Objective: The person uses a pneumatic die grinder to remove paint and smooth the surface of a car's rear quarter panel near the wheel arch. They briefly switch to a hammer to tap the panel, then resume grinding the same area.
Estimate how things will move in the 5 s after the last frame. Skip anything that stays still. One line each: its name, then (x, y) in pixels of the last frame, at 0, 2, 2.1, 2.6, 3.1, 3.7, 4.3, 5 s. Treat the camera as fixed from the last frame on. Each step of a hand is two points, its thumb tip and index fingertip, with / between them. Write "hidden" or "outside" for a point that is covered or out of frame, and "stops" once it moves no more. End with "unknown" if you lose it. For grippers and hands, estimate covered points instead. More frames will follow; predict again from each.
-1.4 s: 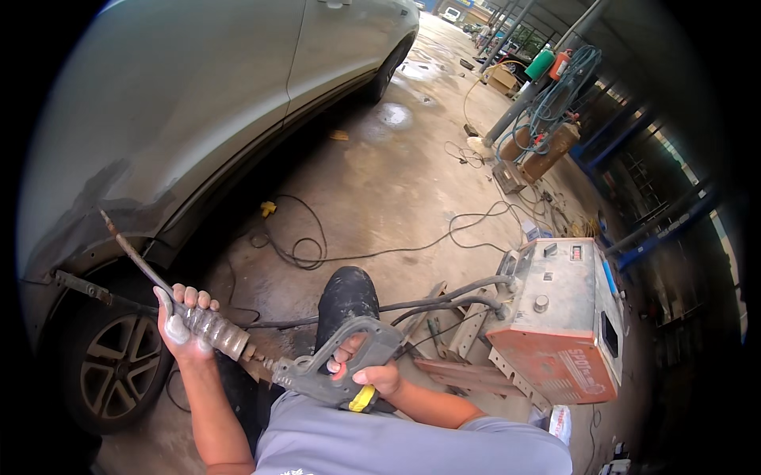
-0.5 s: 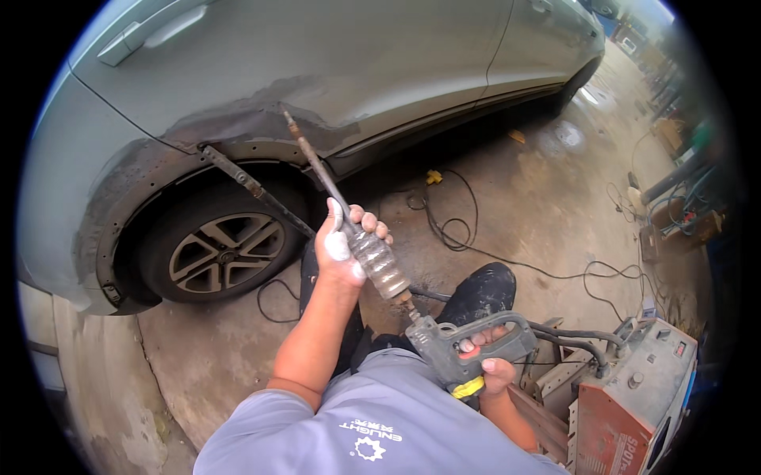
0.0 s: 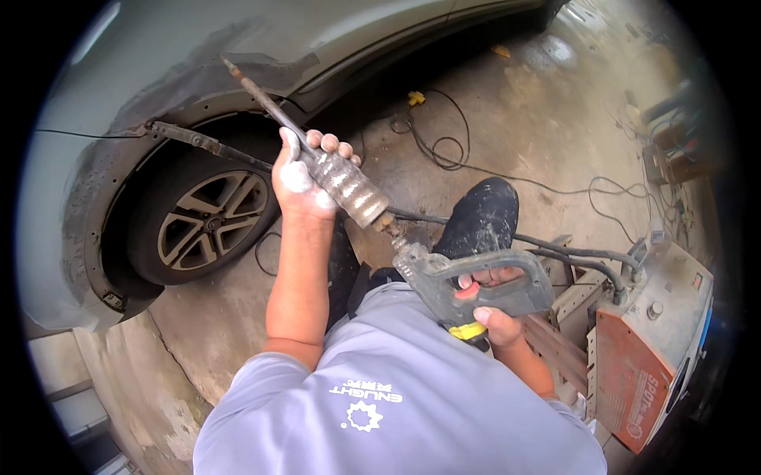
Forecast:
slide-hammer dent puller gun: (363, 202) (359, 210) (359, 211) (358, 219) (350, 220) (351, 216) (358, 206) (355, 206)
left hand: (283, 129)/(311, 143) (278, 133)/(303, 149) (279, 134)/(304, 150) (279, 140)/(309, 157) (292, 141)/(316, 163) (284, 137)/(311, 156) (288, 131)/(315, 147) (282, 132)/(309, 148)
right hand: (480, 317)/(499, 268) (480, 317)/(499, 272) (479, 316)/(495, 259) (476, 313)/(493, 265) (473, 311)/(490, 265) (468, 312)/(484, 267) (454, 314)/(461, 275) (458, 311)/(463, 282)

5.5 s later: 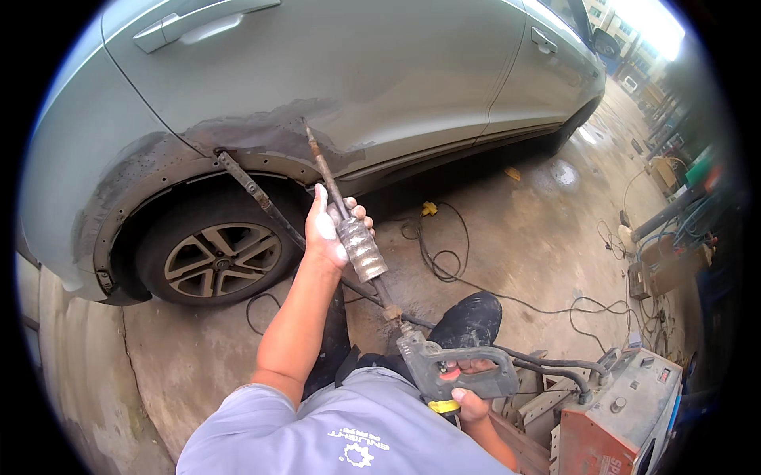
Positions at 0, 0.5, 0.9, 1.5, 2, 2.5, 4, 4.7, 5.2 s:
slide-hammer dent puller gun: (378, 283) (375, 306) (368, 299) (384, 295) (386, 292) (377, 277) (378, 297) (385, 294) (378, 280)
left hand: (319, 185)/(347, 203) (332, 223)/(345, 251) (339, 220)/(352, 245) (341, 212)/(359, 236) (343, 213)/(362, 236) (326, 184)/(352, 205) (341, 214)/(356, 238) (344, 212)/(364, 234) (326, 181)/(358, 203)
right hand: (456, 395)/(476, 361) (449, 392)/(462, 358) (446, 392)/(460, 357) (447, 393)/(466, 358) (449, 396)/(469, 363) (445, 397)/(459, 357) (441, 392)/(447, 360) (443, 395)/(461, 359) (434, 393)/(446, 359)

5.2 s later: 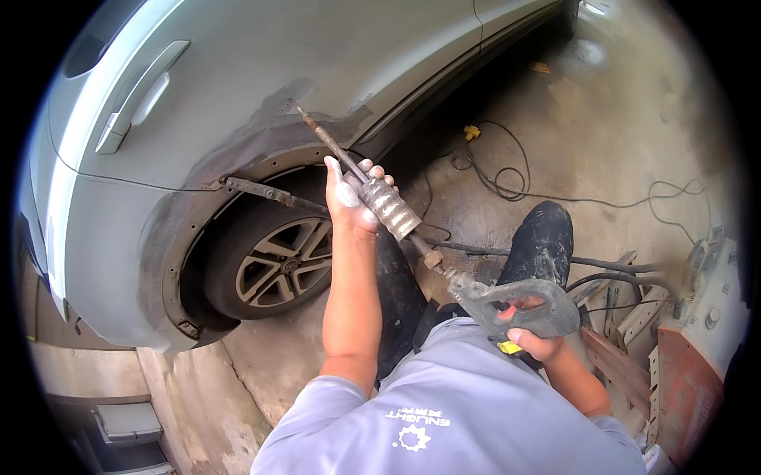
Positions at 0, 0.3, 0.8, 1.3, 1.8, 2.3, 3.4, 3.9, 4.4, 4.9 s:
slide-hammer dent puller gun: (413, 235) (415, 250) (404, 257) (409, 251) (419, 246) (423, 243) (410, 251) (412, 248) (418, 245) (423, 243)
left hand: (327, 160)/(365, 166) (352, 184)/(379, 197) (358, 187)/(376, 206) (350, 183)/(374, 199) (353, 176)/(378, 190) (351, 173)/(383, 184) (359, 179)/(381, 197) (355, 179)/(379, 194) (357, 176)/(381, 189) (359, 175)/(385, 188)

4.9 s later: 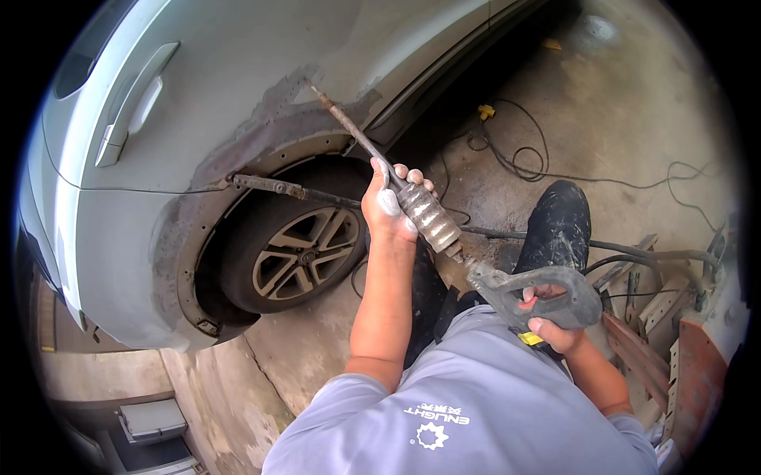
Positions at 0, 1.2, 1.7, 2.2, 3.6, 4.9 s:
slide-hammer dent puller gun: (440, 232) (444, 219) (445, 220) (444, 217) (454, 225) (435, 240)
left hand: (370, 163)/(398, 175) (368, 150)/(396, 161) (369, 148)/(396, 159) (356, 132)/(390, 142) (383, 157)/(411, 173) (366, 170)/(393, 185)
right hand: (533, 326)/(534, 288) (543, 333)/(553, 280) (553, 322)/(563, 283) (547, 324)/(553, 271) (521, 294)/(526, 270) (540, 313)/(544, 271)

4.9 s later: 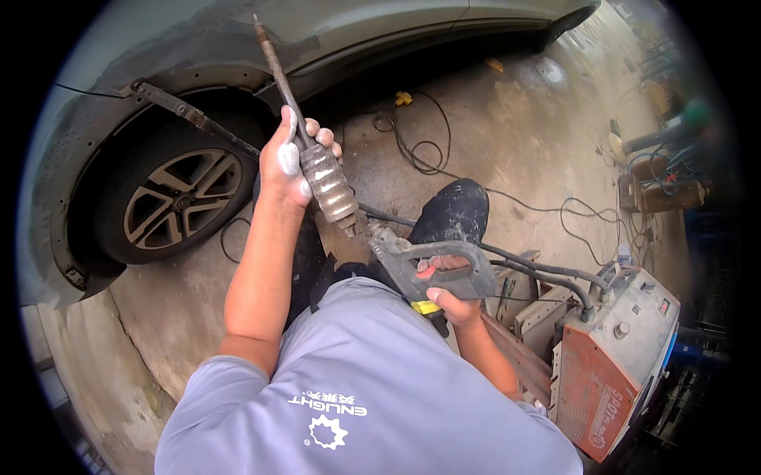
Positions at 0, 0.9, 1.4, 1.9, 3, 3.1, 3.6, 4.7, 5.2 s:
slide-hammer dent puller gun: (338, 202) (356, 195) (354, 196) (355, 191) (318, 211) (320, 210) (330, 207) (347, 194) (349, 192)
left hand: (285, 109)/(309, 132) (295, 104)/(324, 125) (288, 104)/(320, 123) (285, 102)/(325, 120) (275, 118)/(295, 142) (275, 118)/(296, 142) (276, 114)/(300, 134) (286, 107)/(312, 124) (282, 101)/(311, 120)
right hand: (432, 297)/(442, 257) (439, 315)/(457, 270) (436, 316)/(444, 274) (431, 311)/(437, 269) (416, 308)/(418, 283) (416, 307)/(418, 283) (417, 309)/(419, 278) (423, 311)/(427, 282) (426, 313)/(431, 283)

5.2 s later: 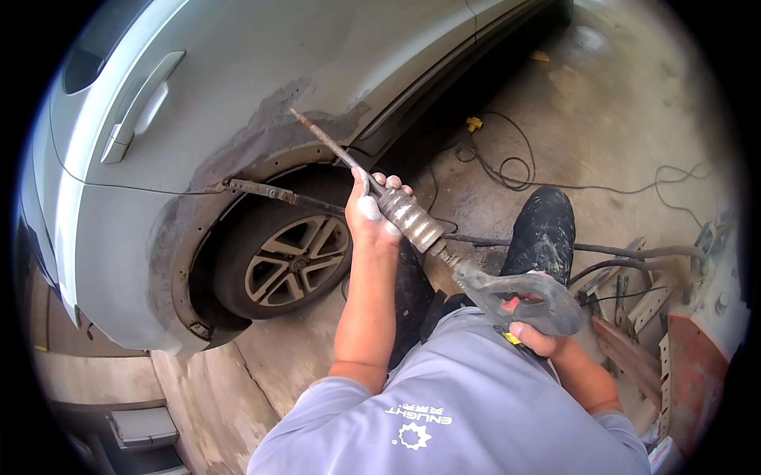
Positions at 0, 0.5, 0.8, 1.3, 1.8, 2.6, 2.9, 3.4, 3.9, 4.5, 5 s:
slide-hammer dent puller gun: (423, 232) (417, 241) (406, 252) (406, 250) (406, 254) (407, 253) (407, 253) (413, 247) (415, 245) (415, 245) (408, 255)
left hand: (350, 170)/(378, 180) (346, 179)/(377, 187) (345, 187)/(361, 206) (341, 190)/(368, 204) (338, 190)/(364, 206) (342, 189)/(368, 203) (340, 188)/(366, 202) (341, 184)/(368, 198) (346, 185)/(373, 197) (349, 185)/(376, 197) (345, 192)/(368, 209)

